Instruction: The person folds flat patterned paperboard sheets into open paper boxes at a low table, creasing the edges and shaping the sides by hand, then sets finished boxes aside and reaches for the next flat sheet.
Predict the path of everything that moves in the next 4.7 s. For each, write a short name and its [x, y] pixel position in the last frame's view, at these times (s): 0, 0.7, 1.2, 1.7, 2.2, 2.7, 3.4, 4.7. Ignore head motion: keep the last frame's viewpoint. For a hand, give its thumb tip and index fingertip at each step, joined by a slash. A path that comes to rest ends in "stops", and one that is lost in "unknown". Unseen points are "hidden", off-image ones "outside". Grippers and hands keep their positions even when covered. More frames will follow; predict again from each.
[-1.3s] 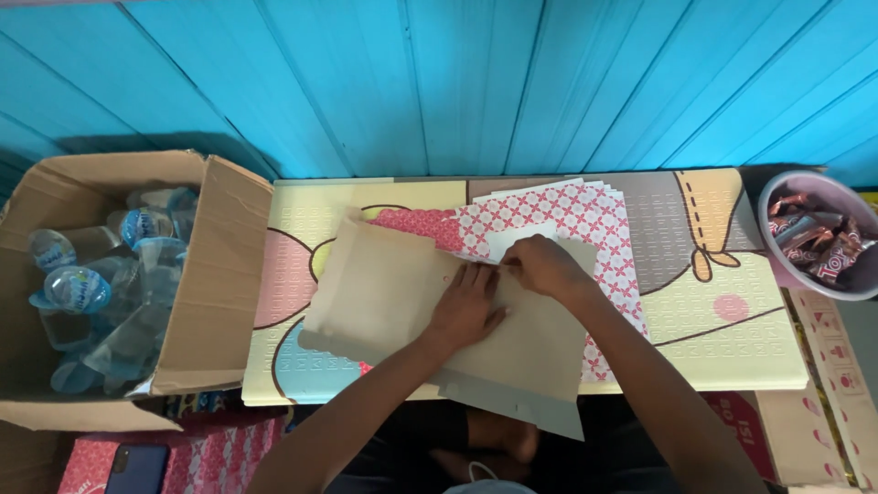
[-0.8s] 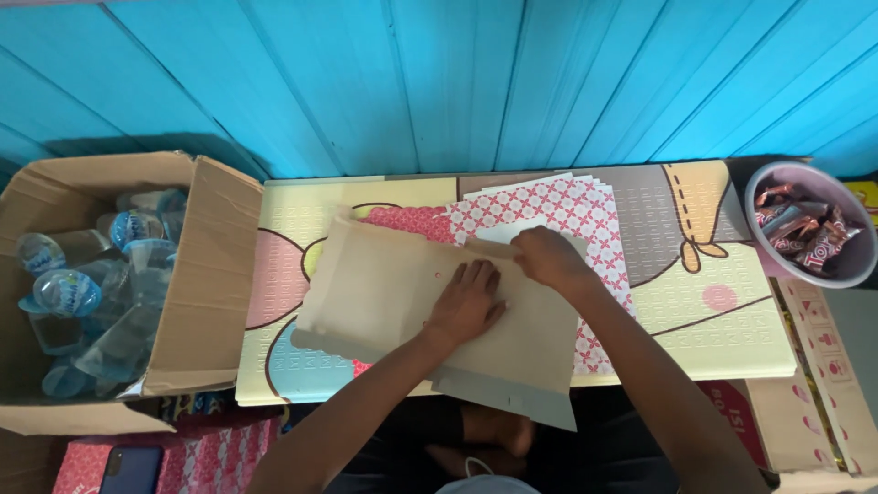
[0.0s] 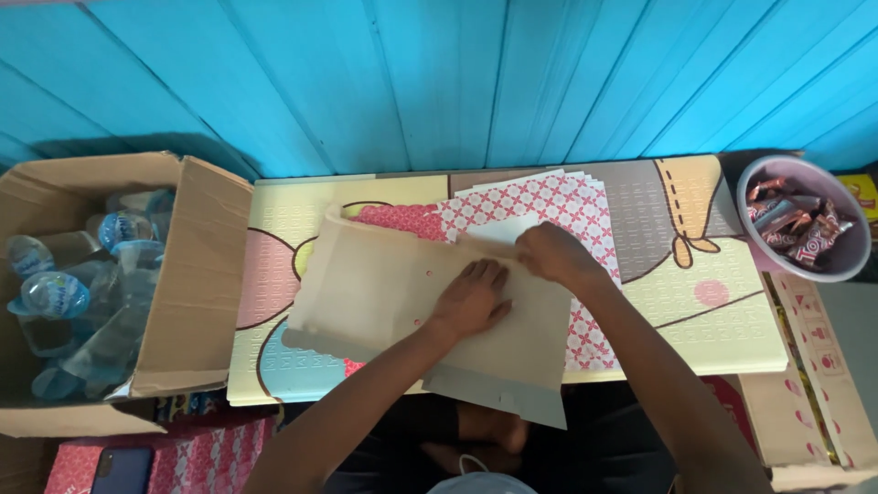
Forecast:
left hand: [508, 300]/[502, 274] [523, 296]/[519, 272] [533, 305]/[522, 269] [471, 301]/[468, 269] [476, 297]/[465, 263] [496, 255]/[498, 232] [484, 253]/[492, 249] [444, 258]/[472, 234]
right hand: [520, 258]/[522, 251] [528, 257]/[524, 249] [532, 249]/[527, 249] [518, 285]/[536, 249] [499, 293]/[506, 269] [498, 288]/[505, 266] [501, 287]/[507, 267] [486, 288]/[480, 263]

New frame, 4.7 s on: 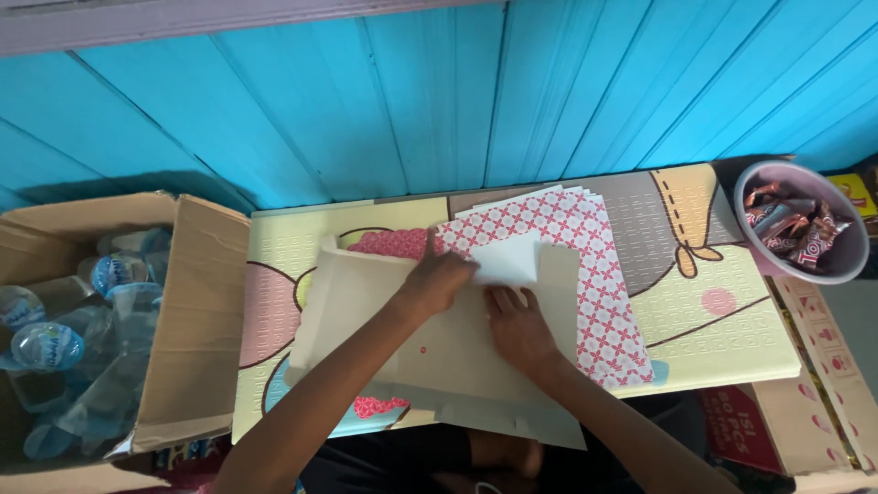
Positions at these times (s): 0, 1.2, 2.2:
flat die-cut paperboard box sheet: [434, 333] [433, 340] [418, 342]
left hand: [449, 287]/[477, 263] [476, 325]/[466, 289] [484, 329]/[468, 288]
right hand: [492, 317]/[485, 291] [510, 285]/[500, 279] [508, 279]/[504, 278]

